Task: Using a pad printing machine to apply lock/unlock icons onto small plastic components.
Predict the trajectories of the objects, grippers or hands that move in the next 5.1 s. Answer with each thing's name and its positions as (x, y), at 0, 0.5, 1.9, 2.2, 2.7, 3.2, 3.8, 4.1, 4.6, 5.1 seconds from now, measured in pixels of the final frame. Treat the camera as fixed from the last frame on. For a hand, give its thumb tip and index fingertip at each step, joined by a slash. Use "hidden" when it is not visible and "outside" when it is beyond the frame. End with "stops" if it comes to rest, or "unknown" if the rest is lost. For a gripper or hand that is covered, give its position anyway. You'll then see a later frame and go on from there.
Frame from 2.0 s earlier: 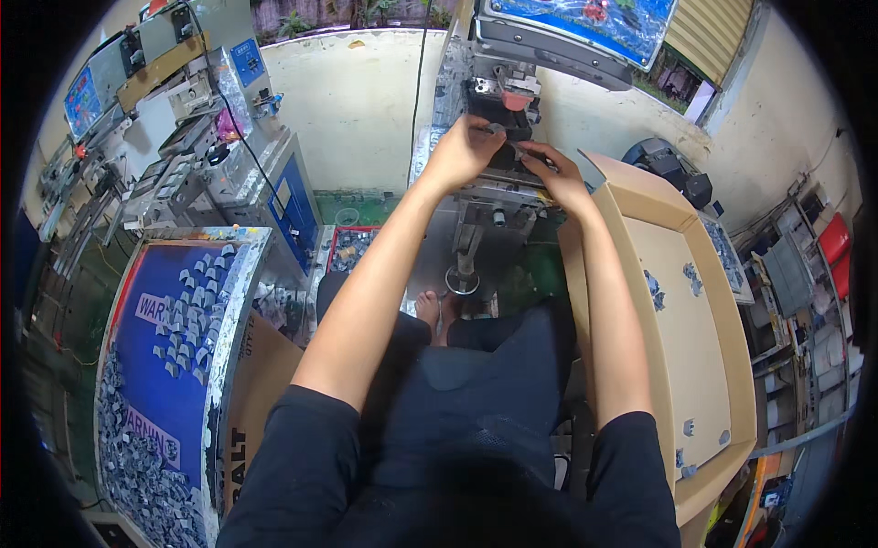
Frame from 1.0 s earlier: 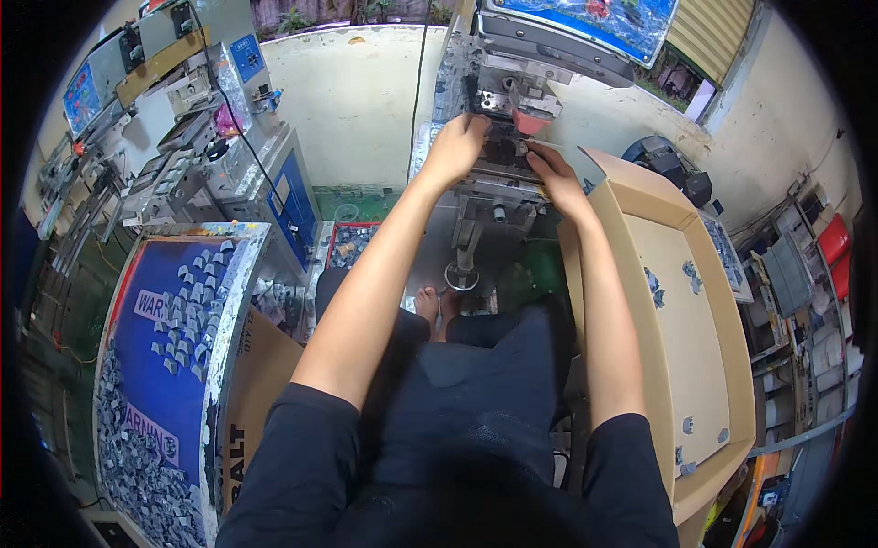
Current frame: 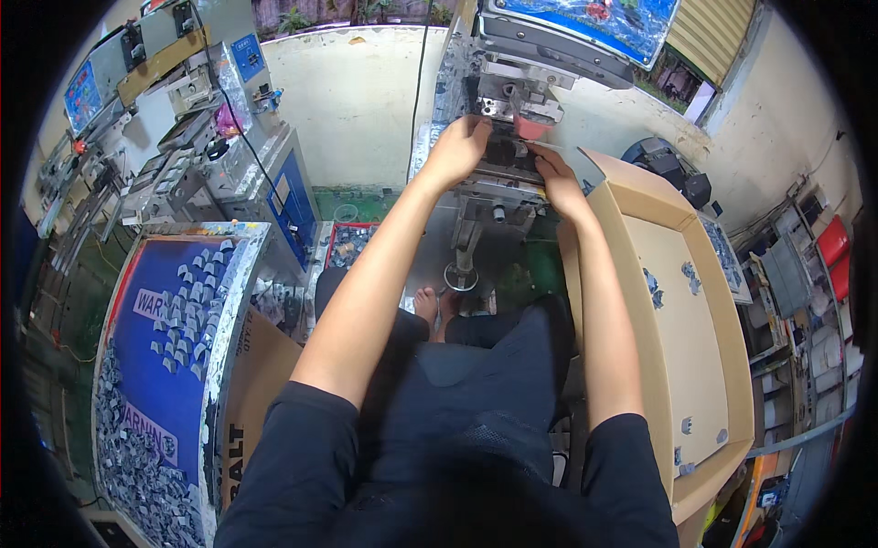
gray plastic lock button: hidden hidden (467, 149) (425, 247) (413, 323) (428, 328) (428, 336) (430, 339) (426, 338) (414, 344)
gray plastic lock button: (521, 149) (521, 149) (522, 151) (469, 247) (445, 339) (451, 352) (453, 359) (454, 362) (450, 363) (446, 358)
left hand: (486, 120)/(485, 123) (492, 126)/(484, 123) (472, 164)/(464, 135) (415, 273)/(429, 212) (404, 351)/(423, 273) (410, 351)/(445, 281) (415, 364)/(447, 293) (409, 361)/(451, 297) (408, 358)/(444, 295) (403, 381)/(411, 298)

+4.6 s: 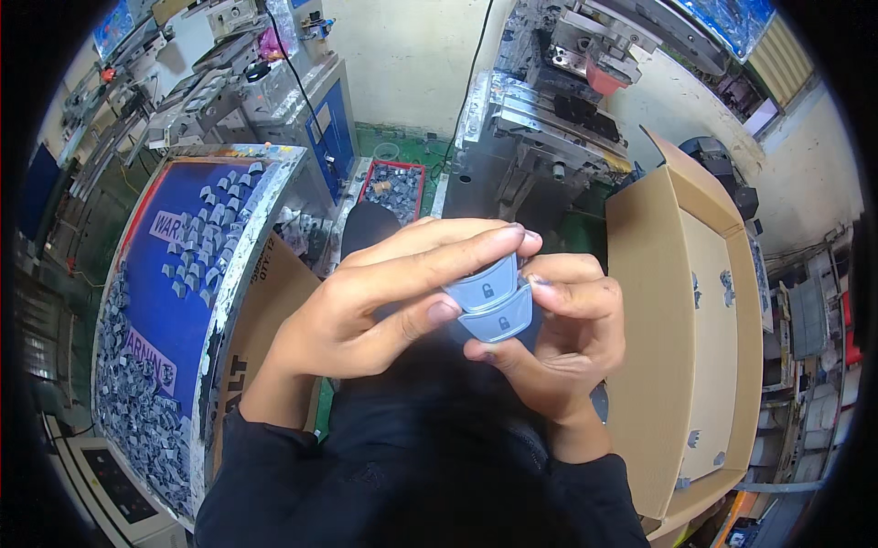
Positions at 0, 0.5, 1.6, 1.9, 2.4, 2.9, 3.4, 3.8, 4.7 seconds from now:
gray plastic lock button: (484, 286) (467, 291) (434, 314) (433, 314) (432, 312) (429, 308) (285, 242) (188, 304) (191, 322)
gray plastic lock button: (501, 321) (498, 315) (475, 320) (474, 318) (474, 316) (469, 312) (304, 239) (194, 300) (198, 312)
left hand: (458, 308)/(514, 239) (446, 334)/(472, 236) (435, 372)/(431, 275) (435, 367)/(433, 274) (434, 367)/(437, 271) (433, 361)/(428, 267) (295, 271)/(272, 219) (194, 310)/(180, 292) (212, 322)/(194, 304)
right hand: (457, 354)/(533, 292) (459, 351)/(515, 277) (460, 347)/(489, 287) unknown

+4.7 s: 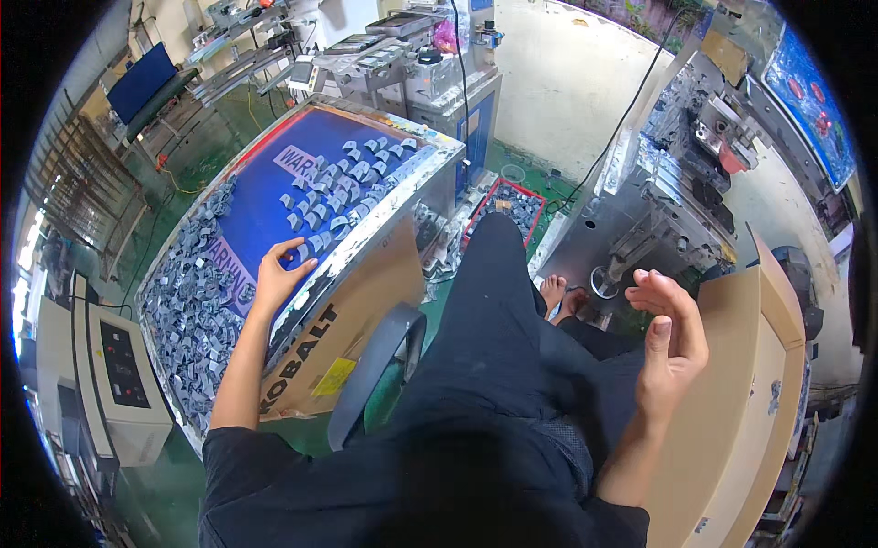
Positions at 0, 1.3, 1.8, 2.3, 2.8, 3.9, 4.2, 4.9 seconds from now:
gray plastic lock button: hidden (748, 351) (767, 294) (754, 254) (749, 252) (741, 251) (745, 245) (716, 195)
left hand: (315, 263)/(302, 240) (645, 266)/(636, 234) (655, 256)/(653, 243) (652, 258)/(655, 245) (655, 260)/(654, 247) (647, 259)/(648, 245) (648, 260)/(651, 245) (655, 254)/(656, 236)
right hand: (658, 312)/(654, 275) (743, 345)/(744, 346) (771, 283)/(767, 285) (752, 260)/(757, 252) (748, 256)/(753, 246) (741, 264)/(742, 257) (744, 256)/(746, 247) (713, 205)/(716, 200)

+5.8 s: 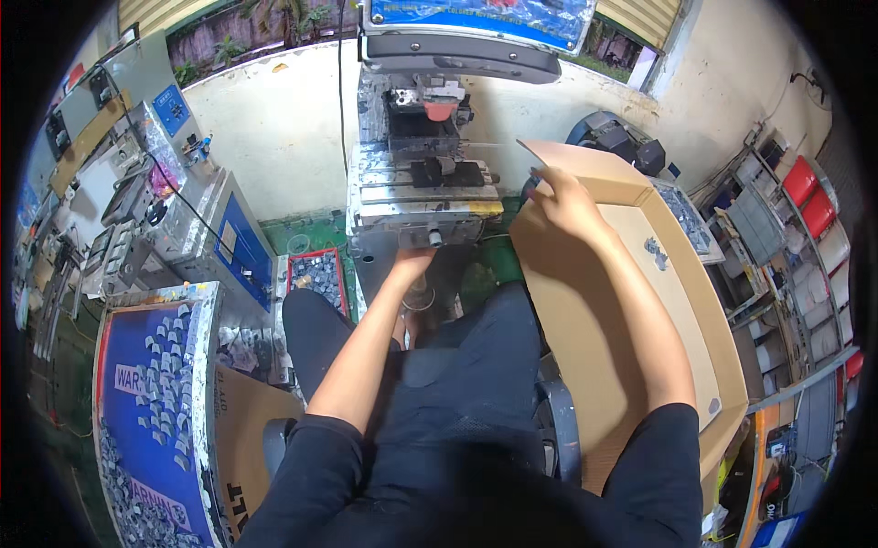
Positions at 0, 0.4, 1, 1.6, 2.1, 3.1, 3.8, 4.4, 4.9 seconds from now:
gray plastic lock button: (447, 166) (447, 166) (447, 166) hidden hidden (425, 150) (408, 144) (310, 329) (312, 383)
gray plastic lock button: hidden hidden hidden hidden (571, 148) (444, 158) (434, 160) stops
left hand: (434, 238)/(427, 220) (431, 234)/(426, 220) (405, 297)/(408, 287) (423, 180)/(412, 155) (436, 171)/(425, 150) (425, 170)/(415, 148) (413, 159)/(393, 142) (321, 362)/(331, 268) (295, 414)/(345, 315)
right hand: (529, 189)/(532, 168) (585, 206)/(583, 196) (606, 261)/(602, 254) (614, 246)/(611, 246) (585, 148)/(571, 140) (457, 171)/(455, 158) (448, 175)/(445, 167) (469, 194)/(457, 161) (468, 206)/(459, 167)

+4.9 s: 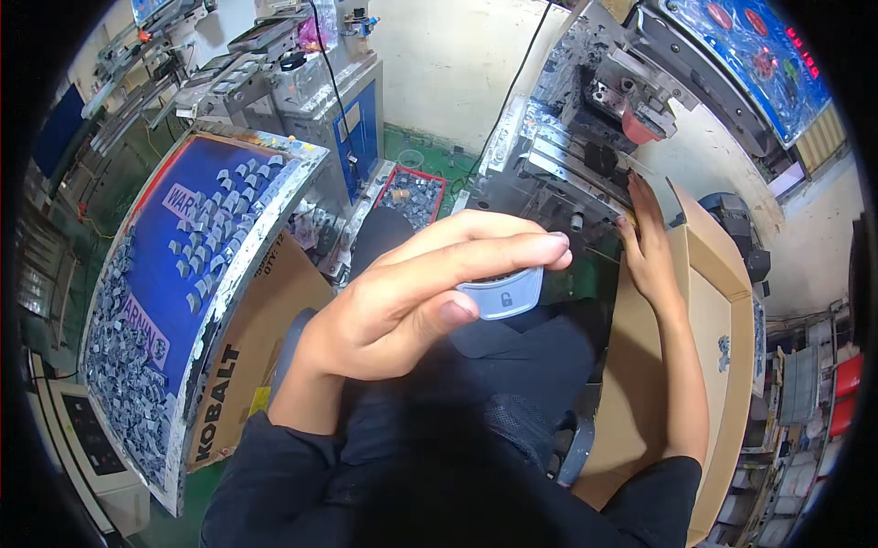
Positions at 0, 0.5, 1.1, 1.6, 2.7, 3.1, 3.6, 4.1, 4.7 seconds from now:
gray plastic lock button: (502, 295) (515, 302) (626, 217) (656, 187) (626, 161) (621, 157) (623, 164) stops
gray plastic lock button: (621, 164) (621, 164) (621, 164) hidden (608, 134) (607, 132) (558, 238) (536, 278) (537, 298)
left hand: (473, 319)/(541, 246) (490, 336)/(547, 253) (610, 225)/(623, 185) (610, 167)/(605, 149) (612, 134)/(599, 126) (608, 137)/(597, 123) (547, 265)/(547, 172) (515, 277)/(548, 240) (513, 292)/(555, 265)
right hand: (622, 217)/(631, 179) (621, 217)/(632, 181) (595, 241)/(613, 202) (640, 200)/(651, 174) (617, 171)/(620, 158) (611, 169)/(616, 155) (655, 191)/(651, 170) (675, 319)/(678, 308) (679, 310)/(681, 301)

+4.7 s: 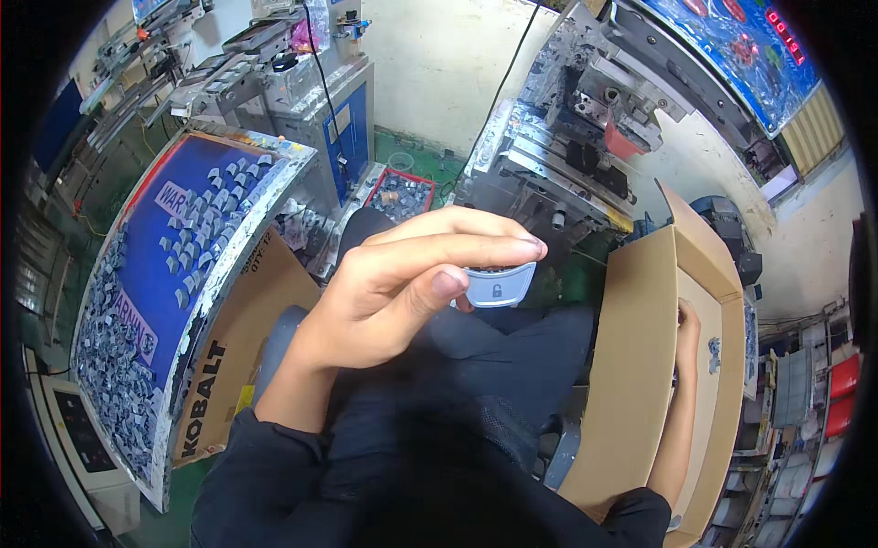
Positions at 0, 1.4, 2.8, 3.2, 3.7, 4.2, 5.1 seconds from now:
gray plastic lock button: (602, 163) (602, 163) (607, 156) (553, 167) (379, 261) (505, 357) (551, 359)
gray plastic lock button: (498, 285) (539, 162) (590, 140) (522, 159) (342, 273) (467, 362) (529, 337)
gray plastic lock button: hidden (687, 283) (656, 174) (602, 158) (600, 163) (600, 163) hidden
left hand: (470, 277)/(521, 254) (538, 182)/(533, 145) (597, 164)/(586, 131) (526, 190)/(513, 143) (354, 292)/(332, 234) (460, 368)/(454, 332) (487, 367)/(546, 282)
right hand: (667, 311)/(669, 302) (694, 287)/(693, 284) (659, 181)/(655, 166) (601, 166)/(604, 154) (606, 188)/(612, 162) (503, 374)/(530, 308) (512, 379)/(582, 332)

